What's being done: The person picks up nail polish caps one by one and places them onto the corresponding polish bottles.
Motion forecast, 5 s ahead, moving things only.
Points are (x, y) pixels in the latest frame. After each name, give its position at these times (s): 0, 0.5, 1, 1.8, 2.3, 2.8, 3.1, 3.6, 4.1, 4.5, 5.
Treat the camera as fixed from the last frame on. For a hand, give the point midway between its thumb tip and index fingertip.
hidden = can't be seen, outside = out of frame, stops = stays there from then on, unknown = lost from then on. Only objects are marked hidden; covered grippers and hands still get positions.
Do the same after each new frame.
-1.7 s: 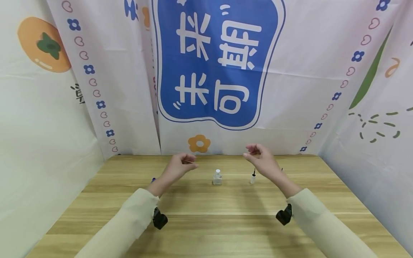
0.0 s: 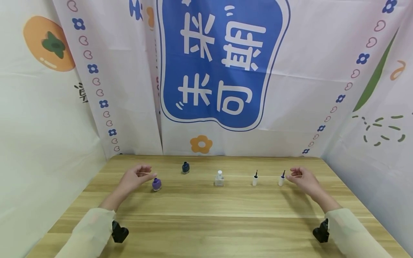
purple nail polish bottle: (157, 185) (157, 185) (156, 184) (157, 184) (156, 184) (156, 183) (157, 181) (159, 180) (165, 178) (170, 177) (179, 179)
white cap with purple brush: (281, 181) (281, 181) (282, 180) (282, 179) (282, 180) (283, 179) (283, 177) (285, 177) (284, 174) (281, 170) (272, 169)
left hand: (149, 170) (150, 179) (151, 184) (153, 185) (152, 185) (153, 184) (154, 183) (156, 181) (161, 179) (166, 178) (176, 180)
right hand: (283, 173) (280, 177) (276, 178) (274, 181) (275, 183) (276, 183) (276, 181) (277, 181) (275, 178) (272, 173) (265, 171)

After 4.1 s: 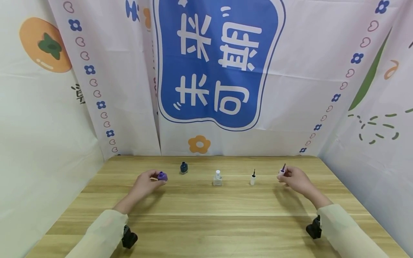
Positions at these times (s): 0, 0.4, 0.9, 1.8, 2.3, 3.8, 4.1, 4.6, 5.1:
purple nail polish bottle: (163, 178) (168, 177) (177, 179) (194, 182) (201, 182) (207, 187) stops
white cap with purple brush: (281, 173) (278, 169) (270, 168) (248, 172) (239, 174) (225, 182) stops
left hand: (159, 179) (164, 179) (174, 181) (190, 183) (197, 184) (203, 189) stops
right hand: (273, 177) (269, 172) (262, 171) (240, 175) (232, 178) (218, 186) stops

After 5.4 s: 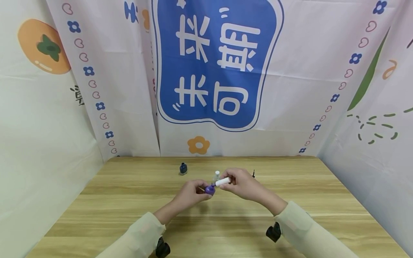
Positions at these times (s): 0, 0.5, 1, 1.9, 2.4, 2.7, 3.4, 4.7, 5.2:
white cap with purple brush: (222, 182) (219, 181) (218, 180) (215, 179) stops
right hand: (214, 185) (212, 184) (210, 184) (209, 185) (208, 183) (207, 181) stops

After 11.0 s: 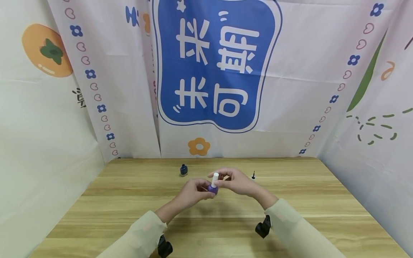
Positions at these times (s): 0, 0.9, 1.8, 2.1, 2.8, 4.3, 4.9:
purple nail polish bottle: (212, 190) (212, 190) (211, 190) (212, 190) (218, 191) (235, 195) (235, 196)
white cap with purple brush: (215, 179) (214, 179) (214, 180) (215, 180) (220, 180) (237, 186) (237, 188)
left hand: (209, 191) (208, 192) (208, 192) (209, 191) (214, 192) (230, 196) (232, 198)
right hand: (206, 180) (206, 182) (206, 182) (207, 182) (213, 183) (229, 189) (230, 190)

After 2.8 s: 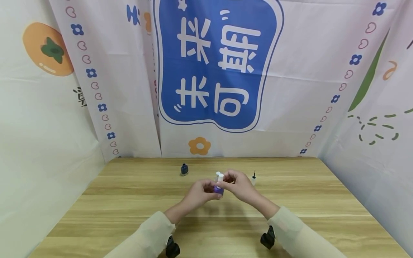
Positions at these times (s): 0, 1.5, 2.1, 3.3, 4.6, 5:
purple nail polish bottle: (219, 191) (235, 195) (235, 196) stops
white cap with purple brush: (221, 180) (237, 186) (237, 187) (235, 188) stops
left hand: (215, 192) (231, 196) (232, 197) (231, 198) (219, 185) (201, 173)
right hand: (214, 183) (230, 189) (230, 190) (228, 191) (240, 179) (252, 170)

